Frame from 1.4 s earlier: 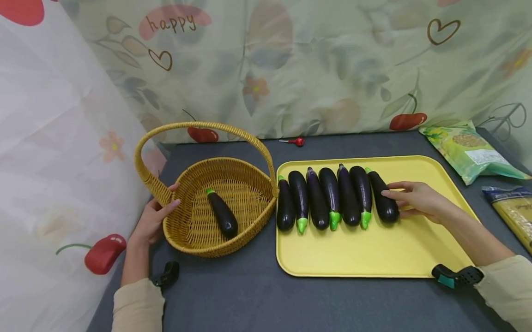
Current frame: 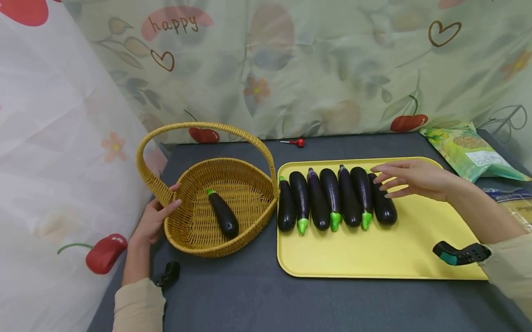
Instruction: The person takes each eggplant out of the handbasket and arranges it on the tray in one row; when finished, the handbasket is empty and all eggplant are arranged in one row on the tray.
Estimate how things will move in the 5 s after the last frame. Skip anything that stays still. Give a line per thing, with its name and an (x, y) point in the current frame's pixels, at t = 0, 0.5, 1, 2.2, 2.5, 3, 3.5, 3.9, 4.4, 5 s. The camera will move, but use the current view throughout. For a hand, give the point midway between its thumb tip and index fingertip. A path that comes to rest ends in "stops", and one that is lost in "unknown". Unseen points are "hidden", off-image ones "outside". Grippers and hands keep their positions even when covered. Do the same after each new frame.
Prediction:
dark purple eggplant with green stem: (224, 214) (224, 214) (224, 214) (224, 214) (224, 214) (224, 215) (223, 217) (228, 212) (222, 201) (220, 200)
right hand: (372, 171) (321, 187) (276, 198) (228, 190) (227, 194) (224, 202) (220, 208) (226, 200) (223, 189) (222, 187)

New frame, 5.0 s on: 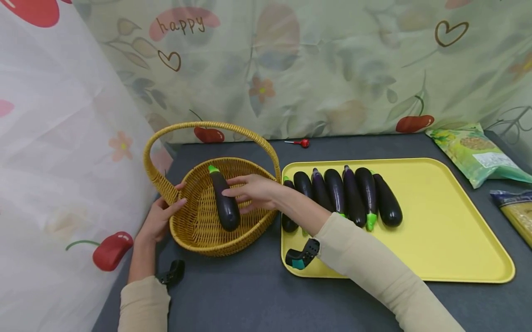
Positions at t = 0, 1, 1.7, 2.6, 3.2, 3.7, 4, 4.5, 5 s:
dark purple eggplant with green stem: (224, 199) (267, 228) (317, 243) (385, 212) (419, 196) (413, 198) (408, 199) stops
right hand: (227, 186) (264, 213) (310, 226) (379, 197) (411, 184) (406, 185) (400, 186) stops

